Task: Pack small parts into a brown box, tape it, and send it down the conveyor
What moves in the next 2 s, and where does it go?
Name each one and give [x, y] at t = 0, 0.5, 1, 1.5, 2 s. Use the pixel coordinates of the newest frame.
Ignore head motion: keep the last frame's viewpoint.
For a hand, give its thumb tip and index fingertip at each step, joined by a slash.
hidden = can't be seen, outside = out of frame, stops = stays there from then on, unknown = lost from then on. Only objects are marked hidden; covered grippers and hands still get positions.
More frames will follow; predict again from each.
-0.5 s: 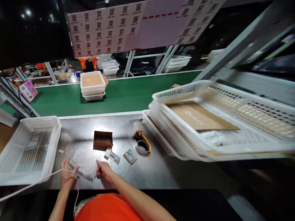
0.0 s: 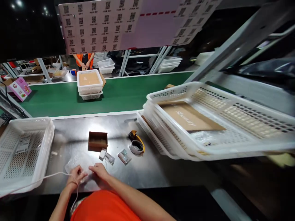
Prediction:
left hand: [86, 171]/[81, 174] [85, 179]/[85, 180] [85, 178]/[85, 181] stops
right hand: [87, 167]/[94, 170] [110, 162]/[109, 156] [109, 162]/[109, 158] [110, 163]/[109, 159] [111, 156]/[109, 156]

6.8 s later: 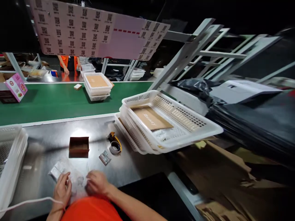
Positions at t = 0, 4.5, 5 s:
clear bubble wrap bag: [71, 178] [68, 170] [67, 170]
left hand: [69, 178]/[71, 172] [78, 177]/[83, 169] unknown
right hand: [91, 175]/[89, 171] [76, 180]/[75, 176] unknown

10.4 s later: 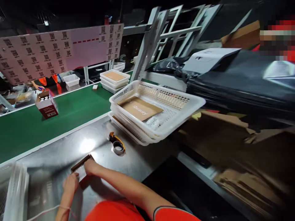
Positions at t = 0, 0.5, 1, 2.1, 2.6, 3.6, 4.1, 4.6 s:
small brown cardboard box: [83, 170] [83, 170] [82, 170] [92, 184] [90, 184] [87, 184] [86, 183] hidden
yellow tape dispenser: [117, 144] [117, 144] [117, 144] [113, 157] [89, 180] [94, 182] [94, 181] [91, 181]

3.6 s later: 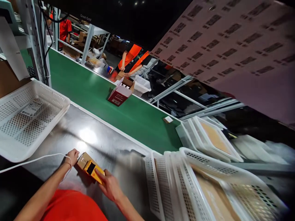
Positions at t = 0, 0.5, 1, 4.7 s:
pink carton of bottles: [121, 93] [121, 93] [121, 93] [127, 116]
right hand: [101, 186]/[94, 169] [100, 184]/[94, 169] [98, 184]/[95, 169] [131, 123]/[133, 129]

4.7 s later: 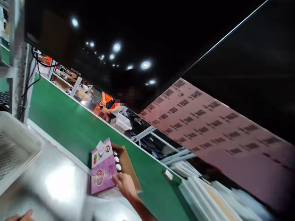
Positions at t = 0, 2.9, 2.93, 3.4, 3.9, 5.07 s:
pink carton of bottles: [111, 169] [100, 166] stops

